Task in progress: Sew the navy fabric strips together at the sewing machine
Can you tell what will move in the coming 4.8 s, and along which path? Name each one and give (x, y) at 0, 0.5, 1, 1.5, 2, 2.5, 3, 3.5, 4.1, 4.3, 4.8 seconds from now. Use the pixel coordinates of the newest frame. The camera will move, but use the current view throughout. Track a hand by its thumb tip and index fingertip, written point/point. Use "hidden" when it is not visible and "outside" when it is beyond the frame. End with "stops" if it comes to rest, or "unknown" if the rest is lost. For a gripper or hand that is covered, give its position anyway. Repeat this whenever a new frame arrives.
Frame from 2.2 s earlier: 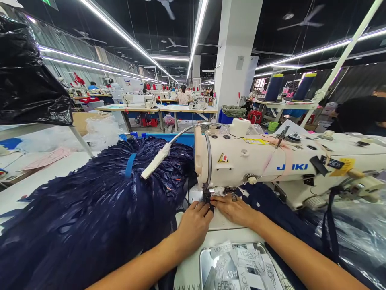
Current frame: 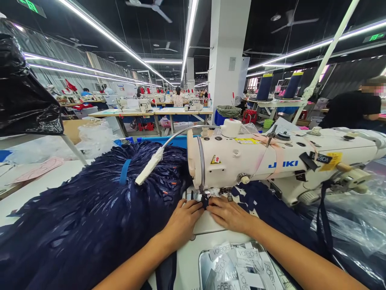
navy fabric strip: hidden hidden hidden hidden hidden hidden hidden (170, 243) (197, 229) (205, 218) (207, 209)
small navy fabric piece: hidden hidden hidden hidden hidden hidden hidden hidden (245, 212) (238, 212) (221, 211)
left hand: (194, 219)/(205, 212) (191, 214)/(205, 209) (190, 206)/(204, 203) (191, 204)/(198, 196) (192, 201)/(200, 196) (193, 199)/(199, 196) (193, 201)/(200, 198) (150, 226)/(163, 219) (194, 240)/(186, 254) (214, 215)/(204, 229) (198, 226)/(209, 226)
right hand: (211, 213)/(207, 212) (211, 213)/(206, 208) (211, 200)/(206, 199) (211, 201)/(211, 199) (210, 202)/(209, 199) (210, 201)/(207, 199) (213, 201)/(209, 198) (213, 232)/(214, 244) (242, 204)/(242, 207) (237, 200)/(238, 205) (225, 213)/(223, 217)

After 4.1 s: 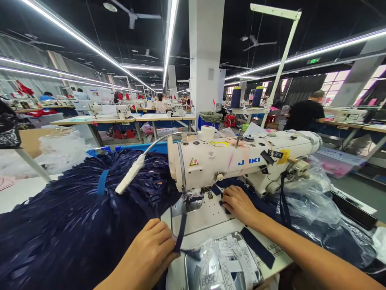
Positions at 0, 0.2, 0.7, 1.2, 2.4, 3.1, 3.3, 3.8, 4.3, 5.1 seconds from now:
navy fabric strip: (182, 230) (190, 220) (191, 211) (193, 214) (193, 218) (192, 207) (192, 207) (190, 204) stops
small navy fabric piece: (227, 209) (221, 210) (205, 212) hidden hidden hidden hidden hidden hidden hidden
left hand: (179, 240)/(171, 256) (198, 216)/(189, 230) (183, 229)/(194, 227) (186, 236)/(196, 228) (186, 233)/(194, 231) (191, 224)/(195, 221) (191, 222)/(195, 218) (191, 217)/(195, 212) (179, 218)/(189, 214) (179, 226)/(190, 216)
right hand: (224, 202)/(224, 205) (219, 200)/(221, 204) (209, 212)/(208, 217) (201, 211)/(199, 213) (197, 217)/(192, 219) (200, 208)/(191, 209) (201, 208)/(191, 208) (201, 205)/(190, 205) (197, 213)/(190, 212) (198, 213)/(192, 215)

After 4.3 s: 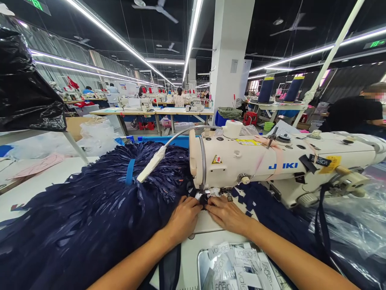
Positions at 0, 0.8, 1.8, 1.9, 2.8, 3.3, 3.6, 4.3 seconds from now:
left hand: (193, 212)/(203, 211) (192, 221)/(204, 213) (189, 206)/(204, 204) (190, 206)/(204, 202) (191, 200)/(199, 196) (192, 197)/(198, 198) (195, 200)/(200, 199) (163, 244)/(170, 243)
right hand: (211, 211)/(205, 209) (213, 212)/(206, 212) (212, 207)/(206, 201) (211, 198)/(205, 197) (209, 201)/(207, 200) (208, 202)/(210, 200) unknown

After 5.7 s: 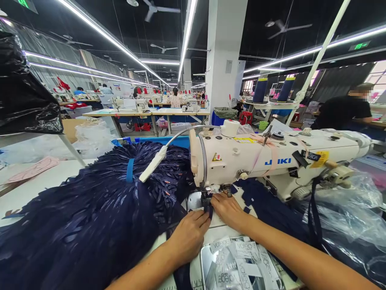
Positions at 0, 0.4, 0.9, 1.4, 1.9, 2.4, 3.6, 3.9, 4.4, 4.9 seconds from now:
navy fabric strip: (207, 208) (207, 207) (208, 207) (208, 204) (207, 201) (206, 197) (203, 199) stops
left hand: (200, 234)/(212, 223) (202, 231)/(208, 227) (200, 230)/(209, 225) (207, 220)/(212, 219) (205, 216)/(211, 212) (205, 213)/(213, 209) (194, 216)/(204, 208) (193, 212)/(205, 207) (188, 208)/(204, 204) (194, 202)/(196, 201)
right hand: (216, 203)/(213, 207) (211, 203)/(212, 209) (213, 205)/(210, 208) (217, 205)/(206, 203) (218, 202)/(206, 201) (216, 201)/(206, 198) (213, 208)/(207, 209) (213, 207)/(207, 207) (213, 207)/(206, 202) (207, 194)/(205, 194)

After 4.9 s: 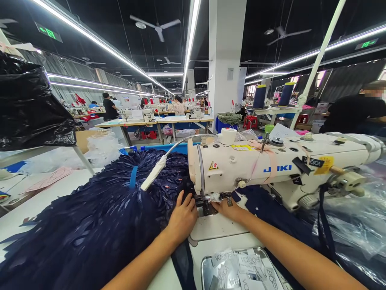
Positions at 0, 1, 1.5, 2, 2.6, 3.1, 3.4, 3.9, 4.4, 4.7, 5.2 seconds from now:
navy fabric strip: hidden hidden hidden (188, 256) (190, 265) (184, 239) (181, 238) (203, 256) (212, 213) (211, 222) (209, 220)
small navy fabric piece: hidden hidden hidden (250, 218) (245, 222) (241, 226) (236, 223) (229, 219) (222, 214) (222, 213) hidden
left hand: (196, 210)/(198, 209) (196, 206)/(204, 199) (197, 204)/(203, 199) (174, 258)/(189, 257) (176, 256)/(193, 256) (194, 278)/(197, 274) (204, 273)/(200, 270) (200, 262)/(194, 257) (205, 222)/(212, 227) (202, 240)/(214, 231) (203, 237)/(211, 233)
right hand: (210, 202)/(208, 202) (212, 209)/(211, 208) (212, 207)/(210, 206) (248, 209)/(248, 213) (235, 220)/(236, 228) (245, 226)/(240, 233) unknown

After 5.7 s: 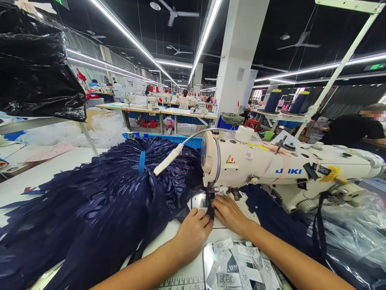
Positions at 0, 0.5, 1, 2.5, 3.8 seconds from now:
navy fabric strip: (210, 208) (211, 207) (212, 208) (211, 201) (208, 197)
left hand: (208, 228)/(212, 224) (209, 230)/(211, 226) (205, 229)/(212, 228) (207, 218)/(214, 213) (200, 207)/(209, 206)
right hand: (218, 208)/(213, 212) (216, 206)/(216, 211) (216, 206)/(215, 211) (221, 206)/(211, 203) (217, 208)/(209, 205)

